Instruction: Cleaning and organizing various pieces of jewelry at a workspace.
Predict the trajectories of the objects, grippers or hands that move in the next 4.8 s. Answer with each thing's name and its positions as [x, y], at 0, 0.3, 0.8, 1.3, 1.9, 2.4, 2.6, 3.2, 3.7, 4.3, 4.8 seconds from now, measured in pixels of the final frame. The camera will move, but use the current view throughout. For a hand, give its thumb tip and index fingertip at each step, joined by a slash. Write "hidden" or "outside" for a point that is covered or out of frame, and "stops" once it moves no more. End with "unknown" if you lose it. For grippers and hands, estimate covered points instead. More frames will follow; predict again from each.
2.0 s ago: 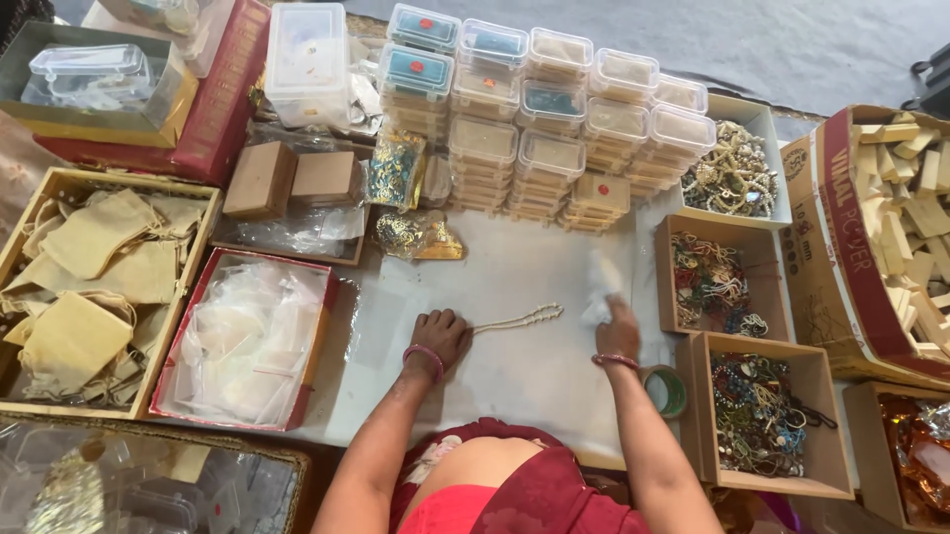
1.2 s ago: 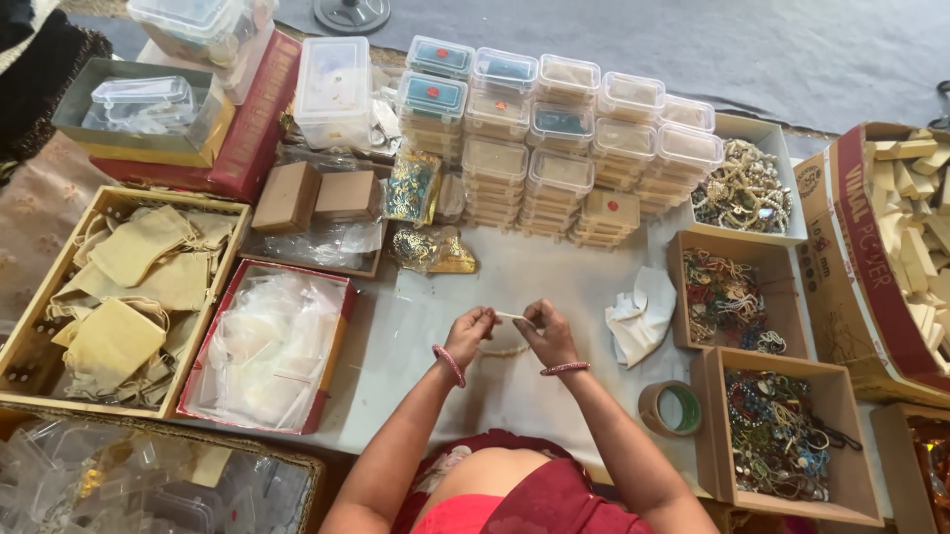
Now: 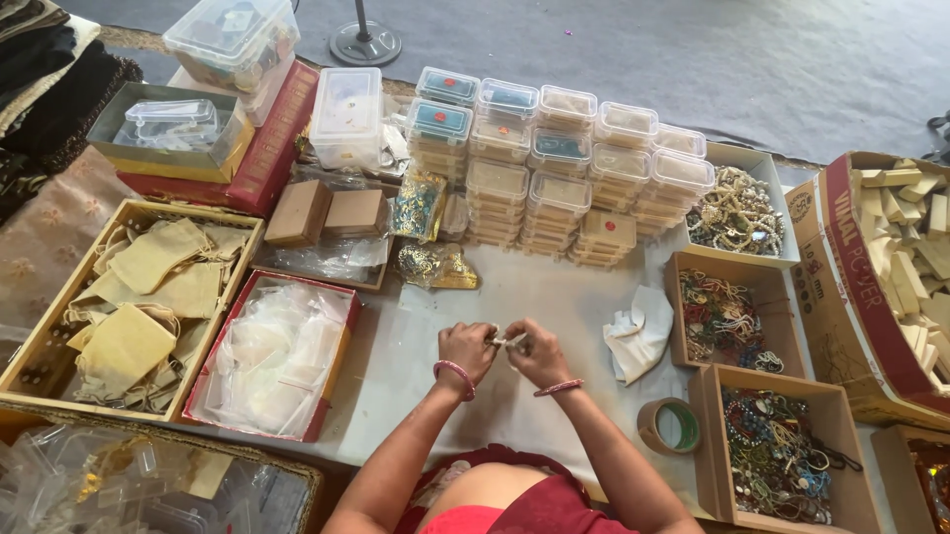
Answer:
white pearl necklace: [509, 341] [508, 350] [499, 324] [495, 336] [502, 336] [501, 335] [504, 337] [502, 349] [498, 350] stops
right hand: [507, 350]/[509, 333] [515, 331]/[521, 330] [507, 344]/[514, 334] [512, 342]/[514, 339] [510, 335]/[508, 323] [510, 337]/[509, 323] [516, 333]/[516, 325] [514, 339]/[510, 328] [509, 339]/[499, 324] [505, 343]/[496, 337] [503, 344]/[495, 334]

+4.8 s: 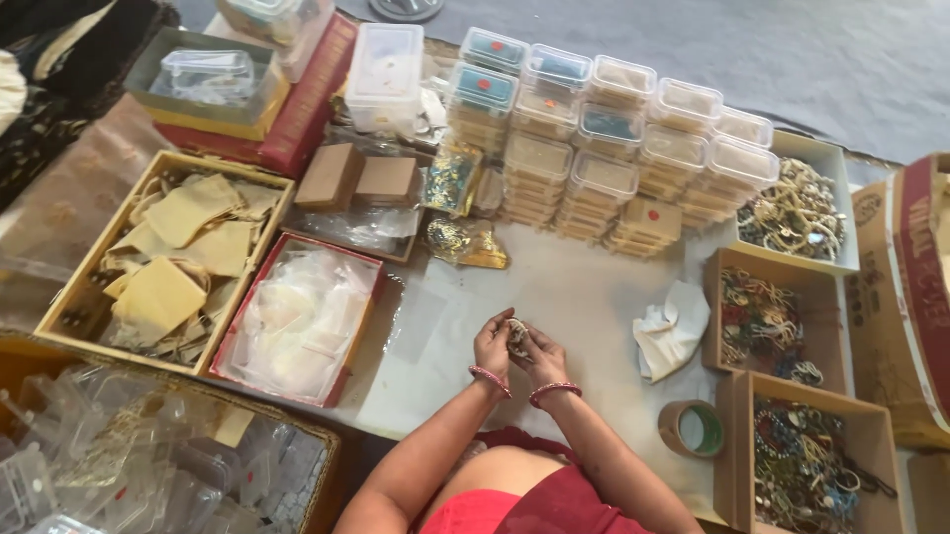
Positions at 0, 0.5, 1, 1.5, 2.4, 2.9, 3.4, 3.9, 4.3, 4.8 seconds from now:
white pearl necklace: [517, 337] [521, 336] [532, 344] [516, 338] [525, 352] [526, 353] [524, 356] [528, 362] [533, 363] [536, 372]
small clear plastic bag: hidden hidden hidden [500, 294] [485, 313] [489, 319] [506, 326] [514, 333] [522, 341] [528, 359]
left hand: [506, 322]/[513, 311] [514, 323]/[513, 305] [395, 235]/[388, 231] [491, 296]/[489, 288] [491, 335]/[492, 329] [490, 345]/[489, 340] [510, 342]/[502, 342] [507, 344]/[508, 339] [516, 342]/[514, 336] [528, 401]/[541, 334]
right hand: [527, 333]/[520, 322] [529, 331]/[518, 321] [545, 340]/[535, 332] [527, 332]/[514, 326] [537, 347]/[528, 339] [539, 348]/[529, 341] [538, 350]/[528, 343] [538, 350]/[528, 346] [529, 351]/[530, 350] [529, 358]/[529, 353]

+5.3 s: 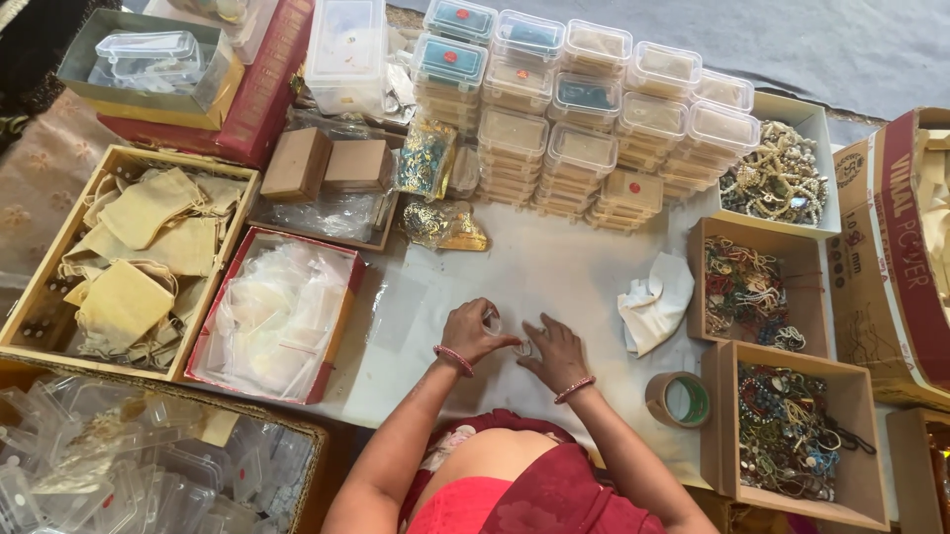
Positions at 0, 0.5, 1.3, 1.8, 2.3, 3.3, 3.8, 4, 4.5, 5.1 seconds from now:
white pearl necklace: [524, 349] [520, 328] [506, 331] [514, 338] [515, 323] [514, 333] [516, 332] [519, 330] [525, 331] [530, 332]
small clear plastic bag: [500, 326] [508, 328] [505, 333] [512, 338] [513, 324] [512, 334] [516, 333] [518, 332] [523, 332] [528, 335]
left hand: [519, 343]/[493, 319] [526, 354]/[501, 325] [512, 339]/[512, 318] [511, 338]/[512, 317] [510, 338]/[514, 311] [513, 336]/[522, 308] [520, 333]/[524, 303] [517, 333]/[523, 301] [519, 336]/[527, 301] [520, 340]/[523, 292]
right hand: [525, 355]/[530, 320] [525, 330]/[522, 311] [516, 340]/[508, 331] [509, 344]/[506, 325] [514, 336]/[522, 313] [514, 332]/[513, 323] [512, 331]/[510, 324] [514, 329]/[513, 323] [513, 328]/[514, 322] [519, 345]/[510, 332]

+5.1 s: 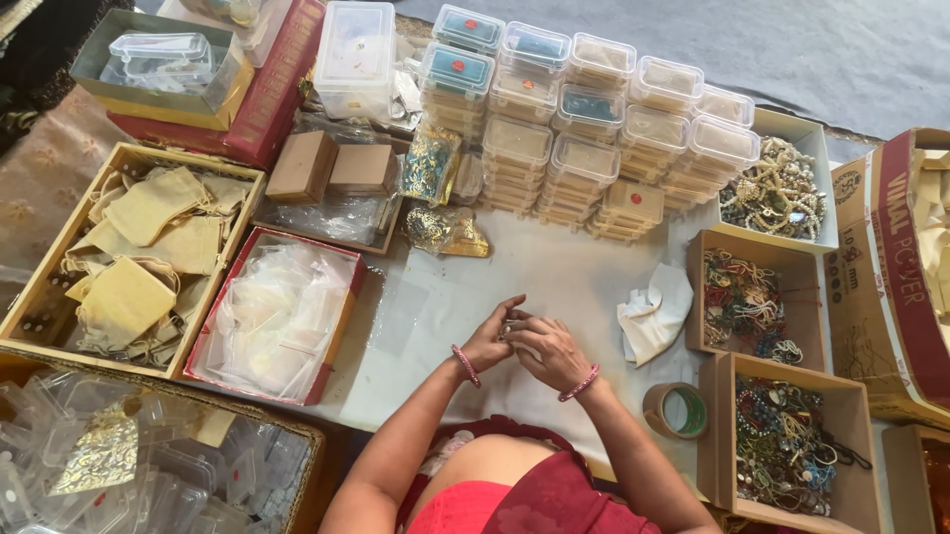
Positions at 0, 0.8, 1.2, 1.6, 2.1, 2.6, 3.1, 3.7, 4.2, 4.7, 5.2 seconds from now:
white pearl necklace: [531, 337] [539, 339] [522, 331] [526, 331] [527, 327] [508, 329] hidden hidden hidden [517, 317] [517, 317]
white cleaning cloth: [653, 313] [653, 313] [653, 313] [653, 313] [653, 313] [624, 298] [497, 303] [486, 309] [631, 280] stops
small clear plastic bag: [529, 341] [536, 345] [524, 333] [527, 332] [528, 329] [508, 327] hidden hidden hidden [517, 317] [517, 317]
left hand: [521, 345]/[525, 297] [514, 350]/[520, 298] [528, 348]/[528, 315] [526, 340]/[528, 318] [528, 339]/[531, 324] [498, 312]/[501, 318] [488, 324]/[497, 319] [487, 321]/[495, 317] [504, 327]/[509, 300] [240, 289]/[219, 281] [237, 229]/[217, 217]
right hand: [520, 350]/[512, 336] [538, 339]/[541, 334] [527, 338]/[527, 326] [527, 337]/[527, 321] [532, 332]/[532, 322] [607, 323]/[601, 305] [504, 375]/[495, 337] [510, 362]/[492, 341] [580, 321]/[600, 285] [549, 341]/[565, 310] [547, 343]/[564, 316]

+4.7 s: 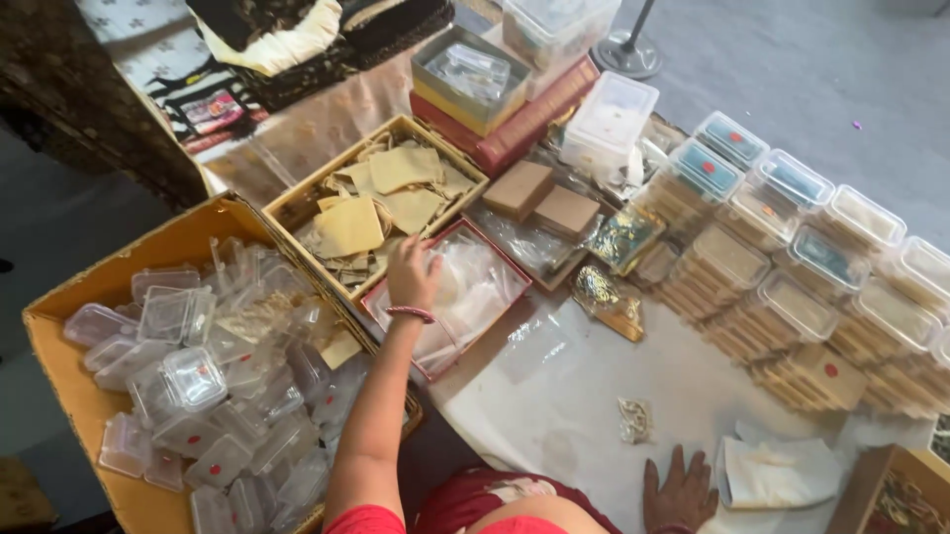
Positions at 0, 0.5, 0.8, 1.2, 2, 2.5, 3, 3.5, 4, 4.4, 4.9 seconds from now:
white pearl necklace: [634, 420] [634, 420] [634, 420] [634, 420] [634, 420] [634, 420] [634, 420] [634, 420] [634, 420] [623, 438] [623, 444]
small clear plastic bag: [634, 420] [634, 420] [634, 420] [634, 420] [634, 420] [634, 420] [634, 420] [634, 420] [634, 420] [623, 438] [623, 444]
small beige drawstring pouch: hidden hidden hidden hidden hidden hidden hidden hidden [416, 163] [600, 305] [612, 393]
large beige cloth pouch: [404, 168] [404, 168] [404, 168] [404, 168] [385, 202] [371, 207] [356, 199] [361, 223] stops
left hand: [442, 258]/[433, 243] [457, 212]/[450, 197] [440, 190]/[445, 167] [428, 197]/[428, 166] [359, 190]/[327, 181] [375, 225]/[365, 209] [417, 210]/[409, 184] [426, 185]/[417, 179] [434, 167]/[428, 167] [592, 322]/[594, 314] [607, 424]/[619, 419]
right hand: [648, 464]/[682, 446] [644, 465]/[677, 451] [638, 465]/[670, 450] [636, 466]/[669, 450] [644, 464]/[678, 449] [646, 463]/[680, 446] [645, 461]/[679, 447] [641, 469]/[674, 456] [643, 429]/[661, 417] [622, 434]/[639, 437] [627, 445]/[635, 446]

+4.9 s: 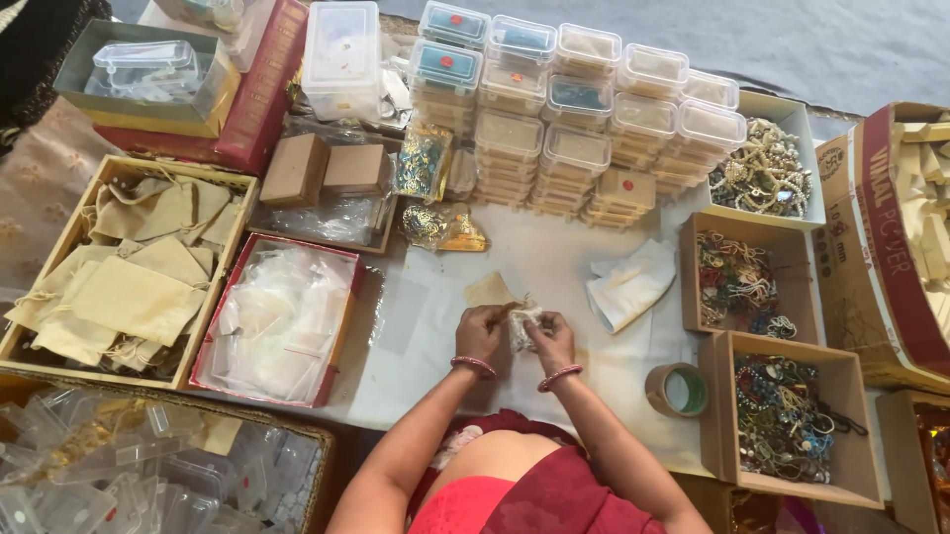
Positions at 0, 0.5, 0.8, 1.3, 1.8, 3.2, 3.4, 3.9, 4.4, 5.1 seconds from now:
white pearl necklace: [524, 325] [533, 330] [531, 335] [520, 316] [504, 315] hidden hidden hidden hidden hidden
small clear plastic bag: [524, 325] [533, 330] [531, 334] [520, 316] [504, 315] hidden hidden hidden hidden hidden
small beige drawstring pouch: [488, 294] [506, 308] [501, 316] [497, 294] [503, 327] [535, 340] [549, 338] [520, 342] [525, 334] [538, 350]
left hand: [500, 321]/[506, 310] [518, 339]/[528, 321] [512, 333]/[519, 323] [501, 322]/[511, 308] [486, 313]/[501, 308] [535, 345]/[534, 334] [536, 345]/[537, 332] [515, 325]/[515, 325] [516, 325]/[516, 320] [541, 336]/[526, 331]
right hand: [527, 323]/[535, 318] [527, 329]/[531, 324] [525, 342]/[522, 331] [522, 326]/[535, 308] [519, 331]/[515, 325] [554, 344]/[554, 340] [557, 347]/[555, 340] [539, 352]/[541, 342] [540, 340]/[541, 333] [552, 316]/[553, 305]

